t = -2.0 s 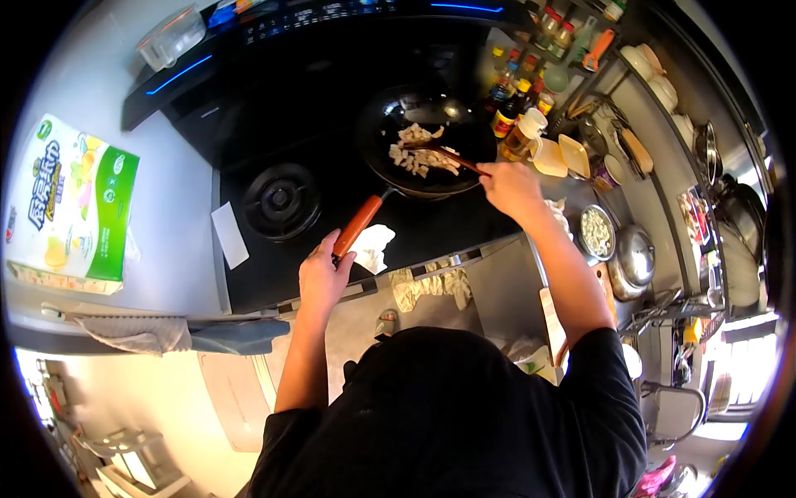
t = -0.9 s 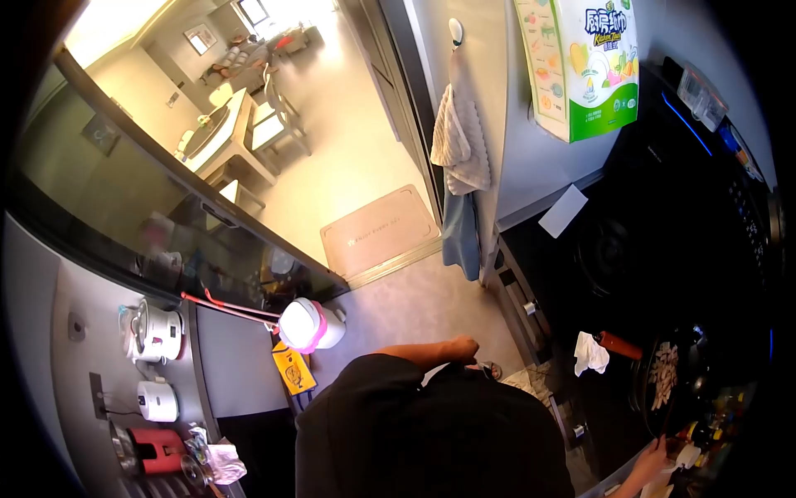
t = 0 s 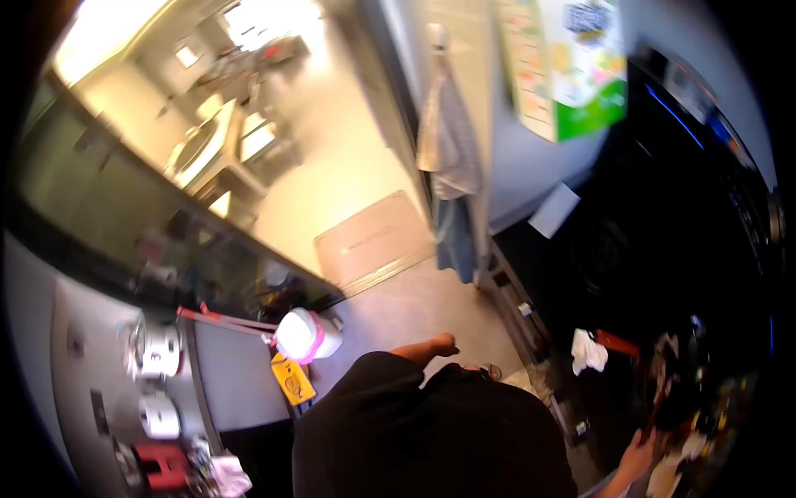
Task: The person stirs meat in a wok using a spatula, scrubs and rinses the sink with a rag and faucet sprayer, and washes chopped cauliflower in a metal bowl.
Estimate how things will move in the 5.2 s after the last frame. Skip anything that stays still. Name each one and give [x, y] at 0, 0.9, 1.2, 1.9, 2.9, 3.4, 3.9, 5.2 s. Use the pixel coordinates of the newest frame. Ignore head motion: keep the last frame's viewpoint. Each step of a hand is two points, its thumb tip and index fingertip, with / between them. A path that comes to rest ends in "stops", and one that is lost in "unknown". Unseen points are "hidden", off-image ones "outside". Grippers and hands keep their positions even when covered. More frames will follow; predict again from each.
crumpled white paper towel: [588, 352] [588, 352] [588, 352] [588, 352] [591, 398] [567, 390] [525, 250] [529, 223]
left hand: [459, 354]/[448, 350] [591, 324]/[594, 311] [565, 350]/[563, 353] [570, 379]/[574, 372] [596, 393]/[597, 393] [567, 387]/[573, 386] [521, 250]/[520, 250] [504, 344]/[504, 343]
right hand: [642, 431]/[656, 425] [636, 444]/[657, 439] [645, 466]/[661, 465] [559, 476]/[559, 476] [575, 416]/[577, 408] [564, 400]/[563, 399] [561, 436]/[556, 437] [485, 484]/[483, 480]

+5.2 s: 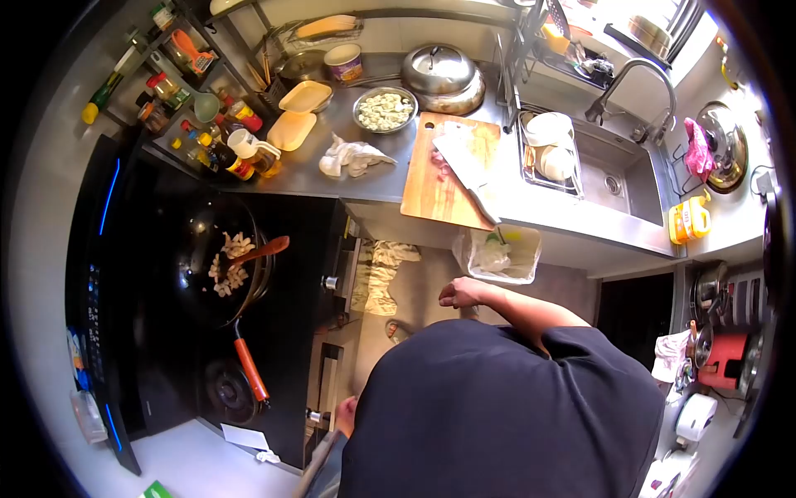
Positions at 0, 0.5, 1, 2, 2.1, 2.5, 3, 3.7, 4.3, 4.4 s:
left hand: [349, 401]/[349, 401] [388, 378]/[386, 377] unknown
right hand: [443, 304]/[444, 300] [504, 288]/[502, 288] [496, 284]/[494, 283] [557, 287]/[551, 287] [560, 292]/[554, 291] [567, 301]/[559, 300] [605, 248]/[599, 247] [660, 156]/[665, 151] [639, 208]/[638, 207] [640, 210]/[638, 209]

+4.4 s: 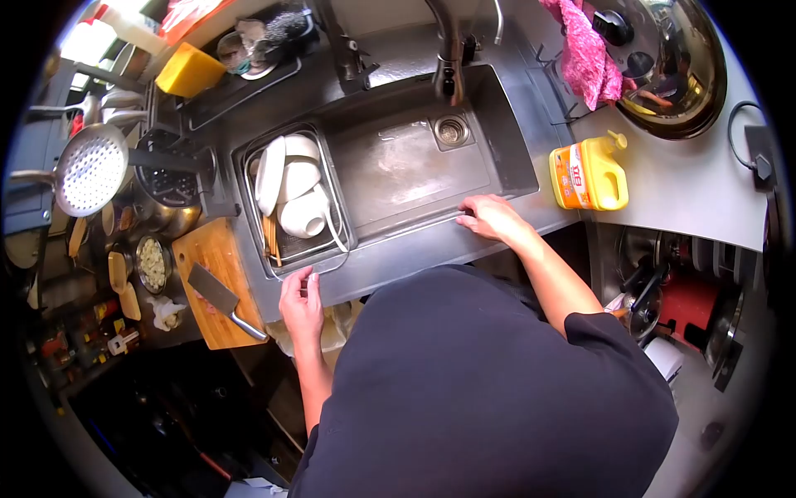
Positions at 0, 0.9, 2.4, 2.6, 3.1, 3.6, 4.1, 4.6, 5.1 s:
small gray rag: [235, 50] [233, 59] [490, 193] [515, 182] [495, 167] [475, 153] [473, 125] [470, 102] [500, 176]
pull-out faucet sprayer head: [448, 80] [448, 80] [448, 77] [449, 82] [444, 156] [444, 161] [428, 158] [434, 138] [417, 126]
left hand: [314, 276]/[310, 269] [232, 80]/[215, 71] [481, 90]/[457, 67] [476, 97]/[455, 89] [453, 171]/[445, 151] [459, 176]/[449, 157] [441, 166]/[430, 150] [451, 144]/[445, 131] [435, 131]/[430, 120]
right hand: [459, 218]/[463, 208] [468, 226]/[469, 216] [489, 189]/[493, 180] [521, 180]/[523, 174] [473, 129]/[469, 132] [466, 139]/[462, 138] [366, 72]/[364, 65] [473, 104]/[465, 97] [505, 186]/[509, 183]

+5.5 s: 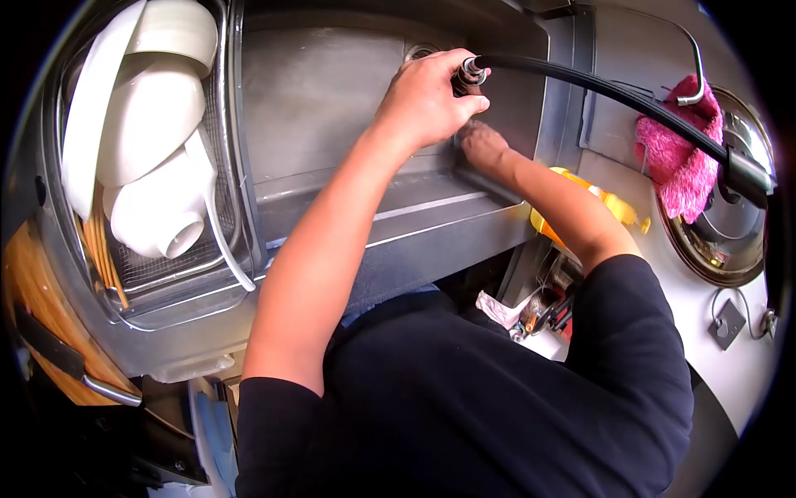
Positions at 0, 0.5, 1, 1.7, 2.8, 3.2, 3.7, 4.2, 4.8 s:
small gray rag: [460, 139] [378, 177] [410, 186] hidden [430, 184] hidden hidden hidden hidden
pull-out faucet sprayer head: [468, 77] [430, 89] [354, 119] [349, 165] [456, 126] [449, 123] stops
left hand: [481, 101]/[479, 75] [432, 117]/[432, 90] [354, 150]/[358, 114] [351, 200]/[357, 162] [464, 152]/[469, 123] [453, 152]/[450, 120] [451, 154]/[445, 128] [447, 151]/[437, 126] [449, 147]/[436, 123]
right hand: [466, 146]/[468, 144] [386, 186]/[372, 185] [409, 194]/[395, 183] [320, 229]/[312, 204] [448, 195]/[424, 188] [447, 160]/[443, 162] [443, 159]/[441, 156] [475, 172]/[473, 171] [465, 173]/[467, 172]

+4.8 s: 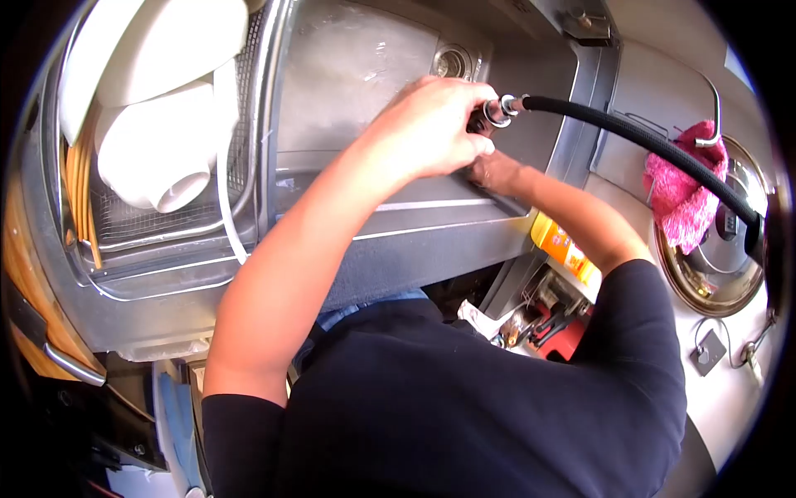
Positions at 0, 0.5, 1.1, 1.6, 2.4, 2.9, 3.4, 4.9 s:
small gray rag: hidden hidden [365, 79] outside outside [442, 3] outside [527, 45]
pull-out faucet sprayer head: [488, 117] [479, 82] [479, 62] [476, 58] [472, 52] [477, 32] [474, 17] [512, 81]
left hand: [489, 144]/[478, 119] [484, 114]/[483, 84] [458, 78]/[494, 44] [464, 86]/[508, 45] [459, 80]/[503, 38] [464, 61]/[515, 23] [473, 48]/[511, 7] [515, 108]/[536, 77]
right hand: [471, 179]/[472, 178] [446, 143]/[452, 135] [376, 115]/[374, 99] outside outside outside/[462, 0] outside [546, 47]/[551, 52]

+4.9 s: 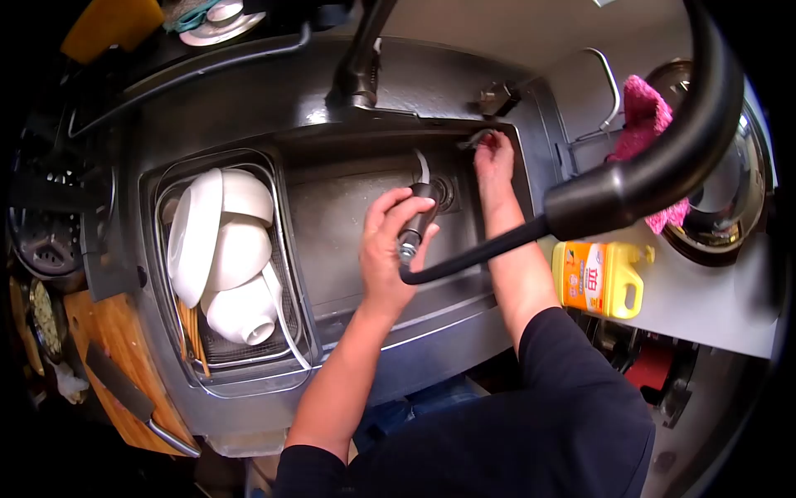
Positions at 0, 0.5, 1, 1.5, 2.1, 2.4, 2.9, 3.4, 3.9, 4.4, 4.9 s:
small gray rag: [476, 139] [462, 153] [447, 125] [396, 116] [339, 137] [500, 132] [472, 153] [464, 160] [464, 152] [367, 164] [454, 159]
pull-out faucet sprayer head: [417, 215] [402, 211] [387, 206] [388, 210] [379, 204] [408, 213] [434, 220] [438, 226] stops
left hand: [432, 229]/[426, 205] [407, 224]/[390, 195] [407, 216]/[381, 189] [404, 221]/[386, 191] [403, 214]/[381, 191] [430, 226]/[412, 201] [444, 237]/[434, 208] [446, 237]/[430, 206] [458, 245]/[453, 216] [457, 243]/[454, 214] [447, 244]/[451, 216]
right hand: [491, 131]/[497, 132] [450, 163]/[460, 149] [432, 126]/[438, 117] [385, 138]/[385, 127] [340, 152]/[338, 146] [489, 142]/[489, 136] [476, 168]/[476, 167] [463, 181]/[467, 176] [462, 161]/[465, 159] [361, 175]/[361, 170] [455, 175]/[458, 173]

